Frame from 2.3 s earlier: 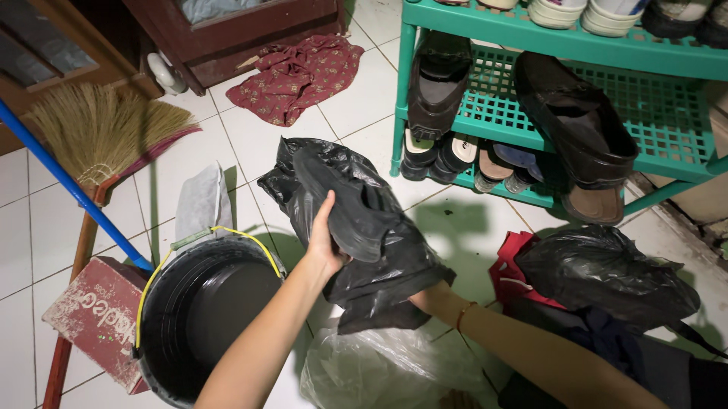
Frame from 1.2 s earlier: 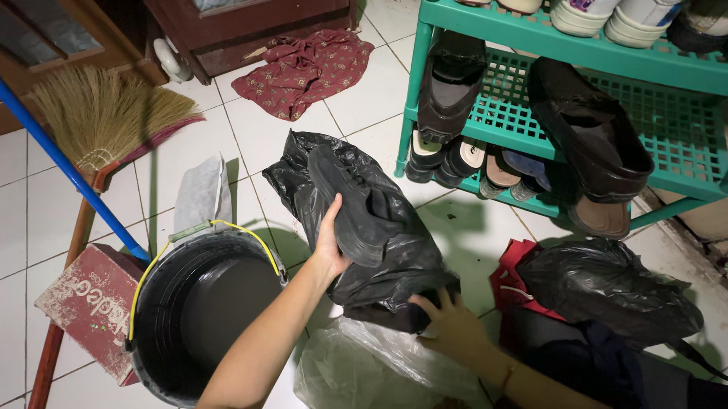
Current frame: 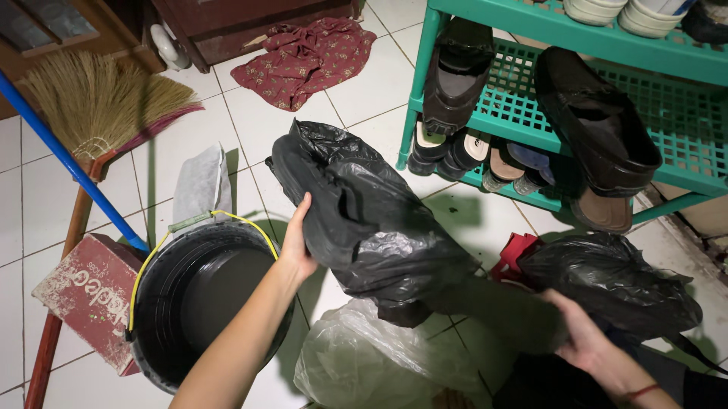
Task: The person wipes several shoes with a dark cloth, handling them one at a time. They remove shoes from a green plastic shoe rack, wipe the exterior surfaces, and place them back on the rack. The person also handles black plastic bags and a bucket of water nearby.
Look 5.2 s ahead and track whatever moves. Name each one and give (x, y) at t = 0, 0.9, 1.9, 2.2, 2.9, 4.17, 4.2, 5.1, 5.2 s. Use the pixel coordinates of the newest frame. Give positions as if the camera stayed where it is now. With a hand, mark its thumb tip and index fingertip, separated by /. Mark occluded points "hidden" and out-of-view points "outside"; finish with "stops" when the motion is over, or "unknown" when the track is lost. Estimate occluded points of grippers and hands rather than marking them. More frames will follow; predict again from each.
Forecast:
black lace-up sneaker: (320, 202) (341, 197) (370, 214) (386, 227) (508, 229) (501, 304) (498, 307) hidden hidden
black sneaker with grey sole: (500, 309) (466, 184) (424, 203) (423, 194) hidden hidden hidden hidden hidden
large black plastic bag: (392, 244) (322, 202) (322, 202) (322, 202) (322, 202) (389, 219) (390, 219) (408, 226) (404, 225)
left hand: (306, 193)/(334, 198) (306, 199)/(359, 184) (349, 221)/(382, 216) (366, 236)/(390, 229) (465, 267)/(427, 214) (364, 240)/(384, 188) (366, 240)/(388, 189) (463, 312)/(499, 282) (464, 315)/(501, 279)
right hand: (538, 294)/(527, 302) (537, 226)/(521, 205) (455, 243)/(430, 229) (439, 240)/(445, 210) (537, 260)/(509, 261) (580, 343)/(526, 276) (581, 347)/(508, 280) (382, 266)/(387, 241) (381, 263)/(385, 239)

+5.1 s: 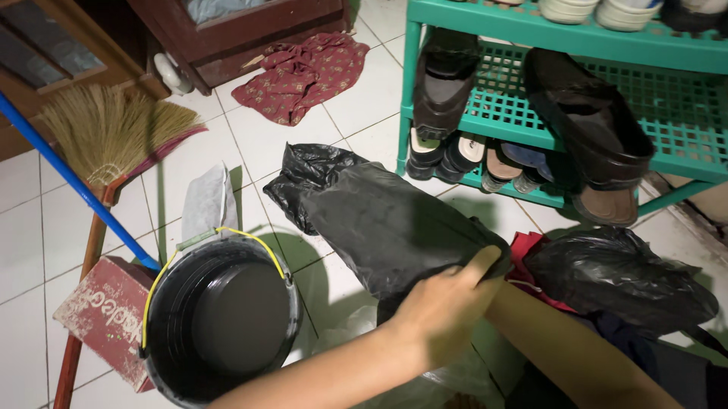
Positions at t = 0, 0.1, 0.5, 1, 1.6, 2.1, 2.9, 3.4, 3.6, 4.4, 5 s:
large black plastic bag: (404, 233) (399, 232) (403, 219) (392, 230) (357, 206) (356, 178) (368, 180) (354, 189) (351, 180) (349, 174) (340, 190)
left hand: (460, 315)/(494, 284) (461, 318)/(495, 281) (401, 288)/(399, 264) (428, 325)/(425, 318) (293, 168)/(289, 182) (251, 120)/(233, 113) (299, 169)/(294, 148) (250, 161)/(264, 165) (265, 162)/(278, 156) (298, 193)/(292, 157) (326, 217)/(318, 175)
right hand: (380, 273)/(386, 248) (379, 270)/(384, 246) (399, 248)/(400, 231) (358, 249)/(356, 232) (399, 216)/(418, 174) (434, 134)/(434, 132) (461, 118)/(438, 106) (407, 185)/(431, 121) (388, 175)/(414, 138) (391, 178)/(411, 126) (364, 186)/(356, 176)

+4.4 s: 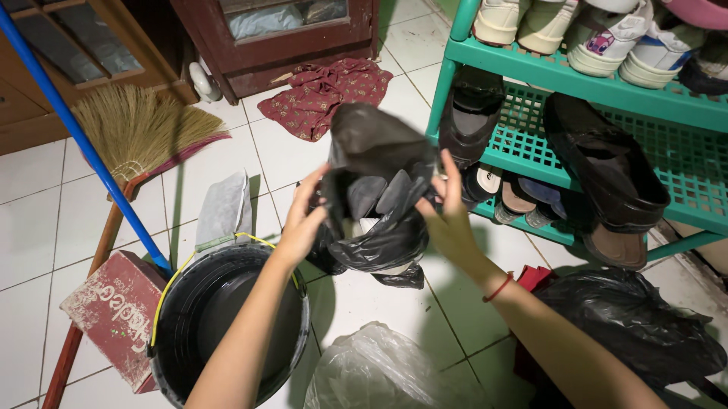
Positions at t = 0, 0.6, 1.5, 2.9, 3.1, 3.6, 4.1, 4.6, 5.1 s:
large black plastic bag: (378, 193) (365, 207) (365, 218) (369, 236) (370, 241) (383, 262) (393, 260) (388, 260) (388, 263)
dark brown leather loafer: (606, 161) (606, 161) (606, 161) (606, 161) (606, 161) (606, 161) (606, 161) (606, 161) (562, 141)
left hand: (329, 206)/(327, 172) (353, 232)/(350, 191) (364, 198)/(338, 141) (366, 230)/(354, 216) (365, 235)/(345, 213) (376, 269)/(334, 228) (385, 320)/(343, 290) (374, 325)/(337, 296) (374, 326)/(336, 297)
right hand: (419, 201)/(443, 154) (389, 206)/(383, 196) (369, 220)/(384, 227) (381, 236)/(382, 203) (386, 239)/(390, 190) (420, 240)/(406, 254) (426, 300)/(424, 267) (607, 228)/(661, 188) (542, 185)/(587, 157)

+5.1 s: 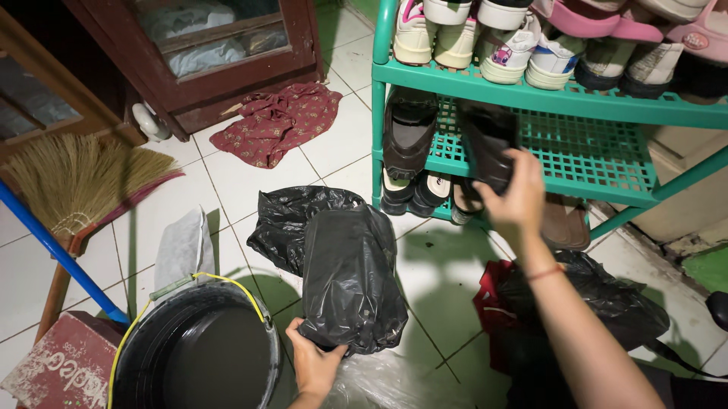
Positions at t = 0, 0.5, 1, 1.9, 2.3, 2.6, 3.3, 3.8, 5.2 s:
large black plastic bag: (350, 278) (339, 277) (339, 271) (329, 257) (328, 259) (333, 266) (343, 250) stops
black plastic-wrapped bundle: (603, 301) (603, 301) (603, 301) (603, 301) (586, 294) (586, 294) (578, 289) (579, 284) (637, 213)
dark brown leather loafer: (489, 142) (466, 144) stops
left hand: (345, 344)/(303, 321) (343, 344)/(302, 321) (345, 339)/(303, 319) (319, 323)/(286, 312) (324, 329)/(295, 337) (346, 342)/(334, 349) (370, 364)/(373, 366) (380, 353)/(387, 356) (616, 253)/(556, 205)
right hand: (477, 185)/(508, 154) (443, 195)/(476, 158) (386, 292)/(404, 281) (441, 299)/(444, 252) (585, 336)/(568, 260) (586, 330)/(569, 254) (615, 335)/(606, 253) (623, 303)/(610, 268) (652, 272)/(626, 273)

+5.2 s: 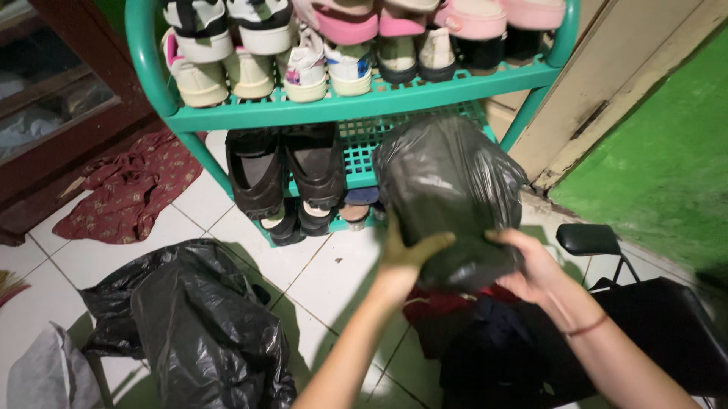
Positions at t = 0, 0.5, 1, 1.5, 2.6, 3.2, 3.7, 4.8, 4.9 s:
black plastic-wrapped bundle: (449, 199) (465, 138) (467, 121) (469, 126) (461, 152) stops
left hand: (449, 238)/(401, 202) (451, 170)/(421, 132) (448, 143)/(424, 116) (455, 149)/(420, 124) (470, 187)/(476, 192) (498, 241)/(495, 206) (448, 158)/(485, 170) (242, 327)/(149, 331) (236, 316)/(153, 338)
right hand: (496, 234)/(479, 240) (494, 125)/(466, 141) (471, 140)/(490, 113) (473, 137)/(513, 129) (538, 219)/(517, 213) (592, 201)/(585, 164) (478, 205)/(473, 183) (276, 329)/(288, 320) (255, 335)/(280, 308)

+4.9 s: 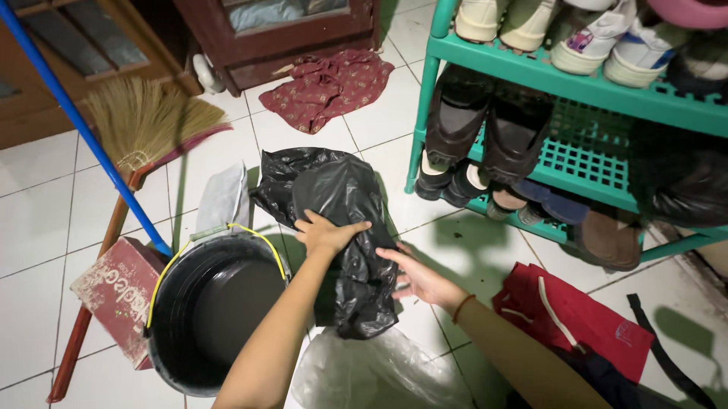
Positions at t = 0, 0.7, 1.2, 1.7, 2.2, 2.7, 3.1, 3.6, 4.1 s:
large black plastic bag: (355, 244) (369, 256) stops
white fabric shoe pouch: (224, 199) (224, 199) (218, 205) (198, 191) (274, 186) (418, 238) (439, 252) (466, 265) (486, 276)
dark maroon shoe: hidden hidden hidden hidden (308, 212) (464, 289) (483, 306) (531, 314) (548, 306)
left hand: (369, 229)/(302, 212) (216, 201)/(201, 210) (229, 234)/(202, 231) (201, 200)/(195, 214) (262, 185)/(290, 180) (438, 255)/(456, 260) (442, 260)/(458, 265) (415, 218)/(455, 225) (444, 240)/(475, 248)
right hand: (381, 252)/(397, 244) (422, 268)/(421, 262) (447, 282)/(446, 274) (440, 279)/(439, 269) (418, 272)/(412, 261) (472, 275)/(471, 268) (478, 300)/(484, 273) (499, 327)/(515, 297) (521, 343)/(539, 315)

